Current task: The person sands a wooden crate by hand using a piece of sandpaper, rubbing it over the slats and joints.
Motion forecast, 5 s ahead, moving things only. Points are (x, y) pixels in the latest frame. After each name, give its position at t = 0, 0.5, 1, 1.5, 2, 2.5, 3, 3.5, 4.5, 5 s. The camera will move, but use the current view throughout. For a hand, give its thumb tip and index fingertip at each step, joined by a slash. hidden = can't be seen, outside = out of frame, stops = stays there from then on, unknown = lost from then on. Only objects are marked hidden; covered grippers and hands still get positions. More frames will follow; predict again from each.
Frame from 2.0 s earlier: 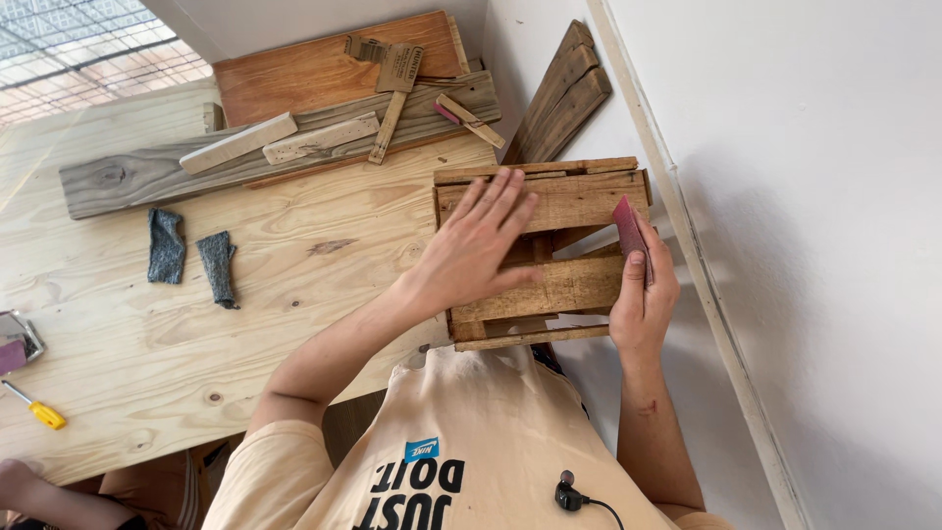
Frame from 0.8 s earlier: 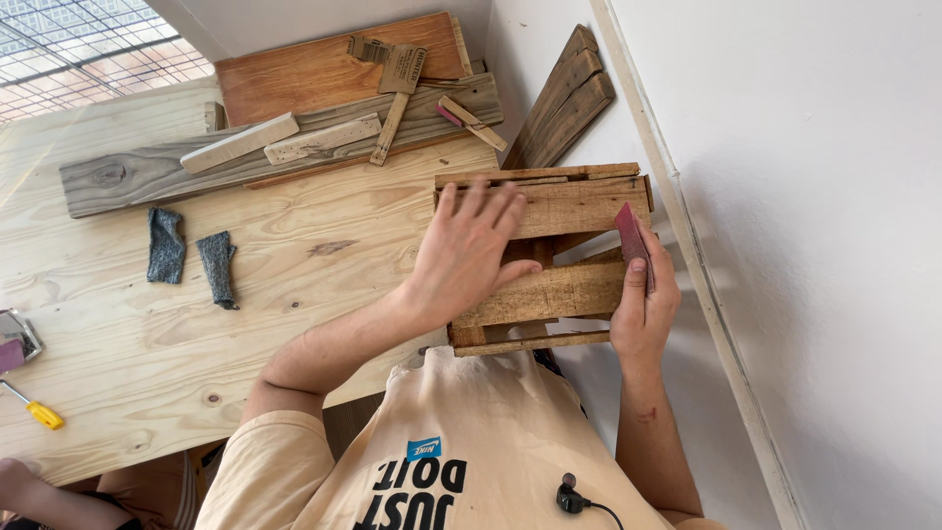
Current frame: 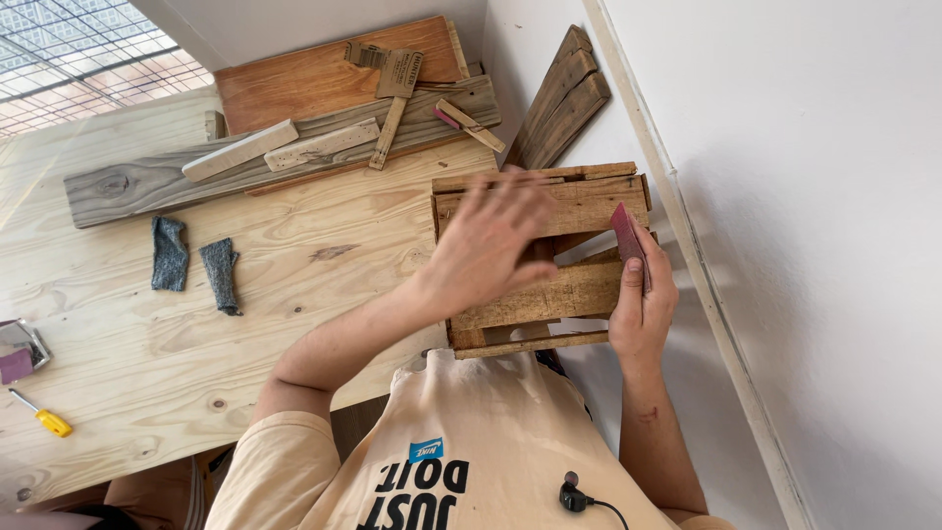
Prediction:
slatted wooden crate: (539, 259) (540, 260) (555, 260) (547, 257) (545, 258) (550, 260) (553, 259) (562, 258) (546, 260) (539, 255)
maroon sandpaper piece: (629, 241) (629, 241) (530, 216) (525, 215) (501, 201) (510, 220) (505, 205) (521, 219) (643, 251) (639, 247)
left hand: (567, 274)/(550, 202) (535, 320)/(535, 267) (493, 262)/(455, 182) (486, 257)/(439, 161) (484, 253)/(437, 157) (488, 260)/(464, 174) (492, 257)/(465, 175) (492, 258)/(464, 171) (510, 247)/(493, 187) (543, 270)/(551, 210)
right hand: (637, 256)/(635, 219) (639, 258)/(635, 222) (528, 255)/(507, 213) (530, 251)/(505, 211) (488, 244)/(471, 207) (520, 261)/(491, 225) (506, 250)/(479, 217) (520, 262)/(494, 230) (664, 271)/(657, 231) (654, 267)/(649, 228)

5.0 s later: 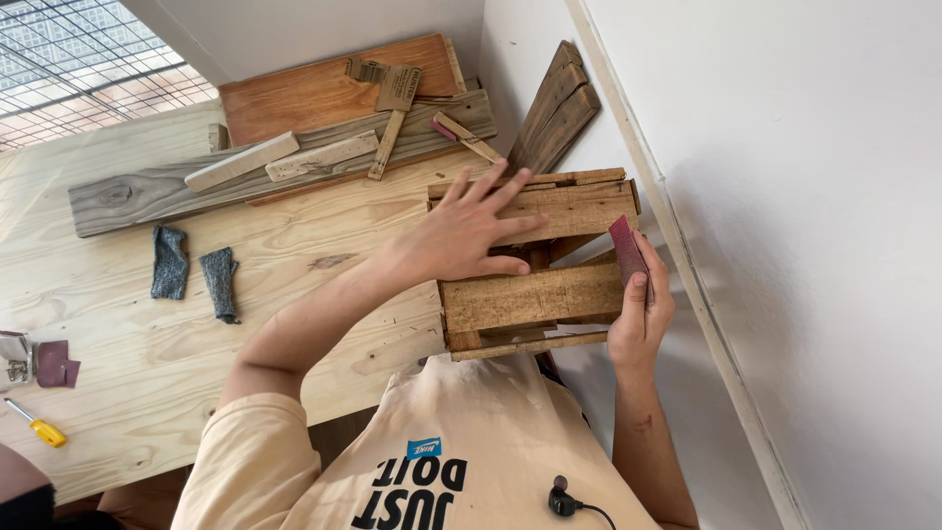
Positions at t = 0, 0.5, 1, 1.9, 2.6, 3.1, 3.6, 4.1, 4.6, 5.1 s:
slatted wooden crate: (534, 262) (530, 263) (534, 264) (539, 266) (547, 265) (552, 265) stops
maroon sandpaper piece: (630, 253) (628, 252) (631, 253) (621, 223) (540, 233) (602, 218) (586, 212) (629, 180) (600, 181) (563, 218)
left hand: (538, 276)/(545, 219) (568, 271)/(589, 220) (546, 278)/(567, 234) (485, 250)/(479, 177) (486, 260)/(481, 180) stops
right hand: (645, 272)/(639, 235) (649, 274)/(643, 237) (648, 275)/(643, 238) (607, 252)/(607, 212) (522, 272)/(517, 228) (575, 235)/(590, 196) (545, 239)/(566, 200) (595, 203)/(613, 164) (582, 209)/(586, 171) (547, 247)/(560, 210)

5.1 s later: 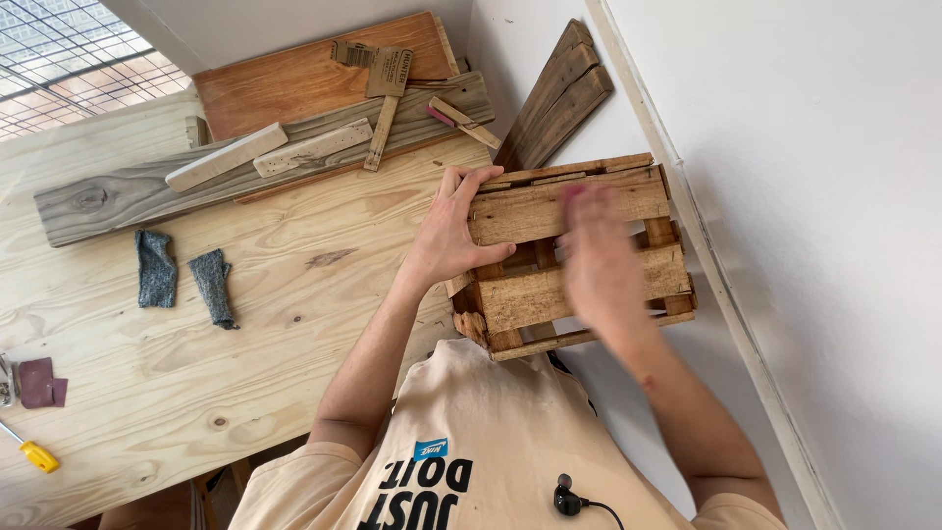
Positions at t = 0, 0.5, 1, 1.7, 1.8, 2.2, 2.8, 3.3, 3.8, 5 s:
slatted wooden crate: (574, 255) (572, 255) (572, 255) (572, 253) (571, 255) (567, 255) (560, 250) stops
maroon sandpaper piece: (583, 205) (588, 205) (606, 220) (590, 210) (584, 201) (539, 229) (538, 200) (603, 177) (618, 186) (624, 185)
left hand: (511, 254)/(503, 173) (507, 255)/(501, 172) (507, 253)/(502, 172) (509, 251)/(502, 168) (508, 252)/(500, 169) (535, 238)/(565, 227) (541, 239)/(551, 211) (573, 209)/(615, 186) (594, 214)/(628, 197) (600, 207)/(629, 193)
right hand: (568, 236)/(579, 196) (587, 232)/(584, 191) (591, 257)/(587, 214) (567, 241)/(568, 203) (570, 230)/(564, 201) (554, 256)/(562, 245) (608, 220)/(658, 160) (602, 232)/(655, 156) (612, 219)/(652, 157) (590, 239)/(653, 153)

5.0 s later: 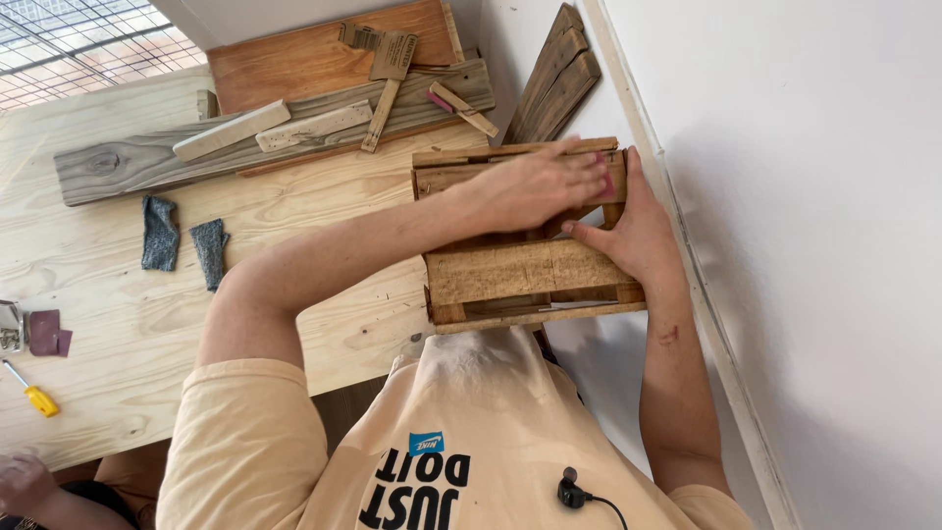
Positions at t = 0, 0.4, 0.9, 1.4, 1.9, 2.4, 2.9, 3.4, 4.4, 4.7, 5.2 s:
maroon sandpaper piece: (598, 178) (544, 186) (568, 174) (579, 176) (591, 179) (531, 196) (594, 187) (566, 190) (539, 151) (545, 185) (492, 188)
left hand: (572, 199)/(603, 186) (531, 213)/(552, 191) (548, 202)/(574, 180) (543, 235)/(556, 235) (501, 229)/(499, 146) (492, 234)/(502, 154) (489, 235)/(497, 157) (489, 231)/(497, 152) (497, 228)/(482, 146) (484, 233)/(489, 135) (474, 235)/(453, 145)
right hand: (559, 229)/(630, 148) (560, 225)/(633, 147) (560, 228)/(612, 142) (547, 255)/(542, 229) (567, 204)/(576, 165) (523, 229)/(511, 188) (584, 218)/(579, 171) (555, 216)/(550, 177) (531, 188)/(530, 146) (549, 220)/(537, 181) (476, 234)/(463, 195)

